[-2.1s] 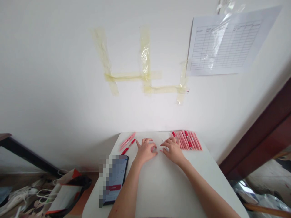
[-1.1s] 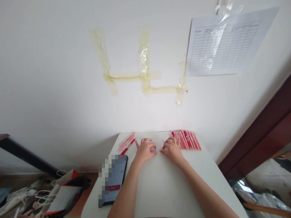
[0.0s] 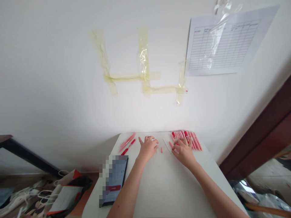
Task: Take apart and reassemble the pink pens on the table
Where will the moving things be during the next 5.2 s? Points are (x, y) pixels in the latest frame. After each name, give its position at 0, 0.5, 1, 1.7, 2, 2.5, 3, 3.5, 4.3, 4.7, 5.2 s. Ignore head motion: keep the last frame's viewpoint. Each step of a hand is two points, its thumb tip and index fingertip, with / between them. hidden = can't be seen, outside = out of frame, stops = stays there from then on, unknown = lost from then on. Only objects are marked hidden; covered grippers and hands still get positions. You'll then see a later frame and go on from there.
thin white ink refill: (166, 145) (168, 148) (168, 149) (161, 146) (161, 145) (163, 145) (165, 148) (158, 143) (159, 144) (161, 145) (161, 145)
left hand: (157, 147)/(159, 144) (164, 145)/(168, 144) (163, 145)/(166, 146) (155, 144)/(158, 145) (156, 144)/(158, 146) (156, 144)/(158, 146) (158, 146)/(160, 147) (154, 144)/(155, 145) (154, 144)/(156, 145) (156, 145)/(158, 146) (158, 146)/(160, 144)
right hand: (174, 149)/(174, 151) (174, 149)/(173, 151) (174, 149)/(173, 151) (172, 147)/(173, 148) (172, 146)/(173, 147) (172, 146)/(172, 147) (171, 147)/(170, 147) (173, 148)/(174, 148) (176, 145)/(175, 144) (174, 146)/(174, 145) (172, 147)/(172, 147)

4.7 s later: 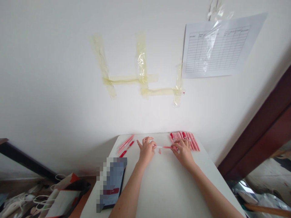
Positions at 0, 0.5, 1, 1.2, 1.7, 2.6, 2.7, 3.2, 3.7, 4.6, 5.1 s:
thin white ink refill: (159, 147) (160, 147) (159, 147) (159, 147) (160, 143) (165, 142) stops
left hand: (155, 147)/(156, 148) (157, 148)/(158, 145) (156, 148)/(158, 148) (156, 148)/(158, 147) (155, 147)/(157, 141) (153, 151)/(156, 150) (153, 152)/(156, 151) (154, 152)/(155, 152) (153, 151)/(155, 152) (156, 151)/(158, 152) (157, 151)/(159, 151)
right hand: (173, 147)/(172, 146) (171, 149)/(171, 148) (171, 149)/(171, 148) (171, 149)/(170, 148) (172, 148)/(171, 148) (172, 149)/(169, 147) (172, 149)/(169, 147) (163, 154)/(159, 150) (163, 153)/(162, 155) (167, 151)/(166, 151) (166, 152)/(166, 151)

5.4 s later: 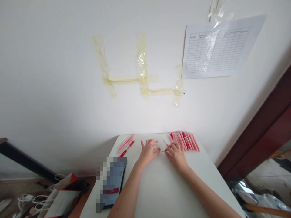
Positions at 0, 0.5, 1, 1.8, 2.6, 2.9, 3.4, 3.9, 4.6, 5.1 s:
pink pen barrel: hidden hidden hidden hidden hidden (151, 151) (153, 149) (154, 150) (154, 145) (155, 147)
left hand: (159, 152)/(160, 152) (160, 152)/(161, 152) (161, 151)/(161, 152) (160, 151)/(161, 151) (160, 153)/(161, 149) (152, 148)/(150, 147) (153, 150)/(152, 150) (152, 151)/(154, 149) (152, 147)/(158, 142) (155, 147)/(154, 146)

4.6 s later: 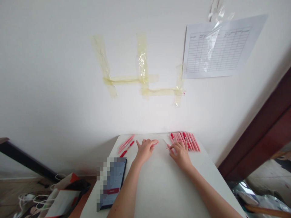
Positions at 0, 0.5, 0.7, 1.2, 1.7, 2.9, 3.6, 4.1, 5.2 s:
pink pen barrel: (154, 145) (156, 147) (157, 148) (157, 146) (160, 147) (159, 147) (160, 146) (157, 143) (158, 145)
left hand: (153, 147)/(158, 143) (155, 147)/(154, 147) (155, 149)/(154, 147) (154, 147)/(157, 146) (157, 149)/(159, 146) (159, 148)/(160, 146) (157, 148)/(160, 145) (154, 146)/(156, 144) (155, 146)/(158, 145)

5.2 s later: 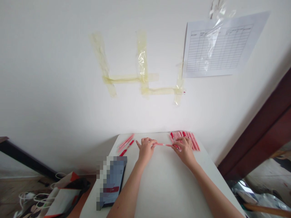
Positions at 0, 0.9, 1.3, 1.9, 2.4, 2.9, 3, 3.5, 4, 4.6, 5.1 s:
pink pen barrel: (158, 144) (162, 146) (163, 145) (163, 144) (162, 145) stops

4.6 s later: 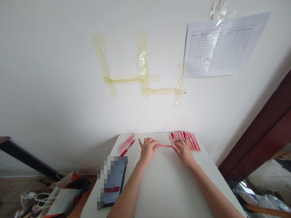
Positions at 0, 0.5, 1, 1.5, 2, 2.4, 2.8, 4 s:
pink pen barrel: (163, 146) (164, 147) (164, 145) (163, 148) (169, 141) (179, 137) (183, 138) (187, 145)
pink pen grip section: (171, 146) (172, 148) (172, 144) hidden hidden hidden hidden (180, 151)
left hand: (159, 146)/(161, 146) (159, 146)/(162, 146) (159, 146)/(162, 145) (163, 148)/(164, 146) (158, 148)/(157, 141) (158, 151)/(157, 144) stops
right hand: (174, 146)/(174, 148) (174, 145)/(174, 149) (173, 146)/(171, 143) (169, 150)/(166, 147) (173, 145)/(171, 143) (179, 141)/(178, 137) (186, 137)/(183, 142) (194, 137)/(192, 147)

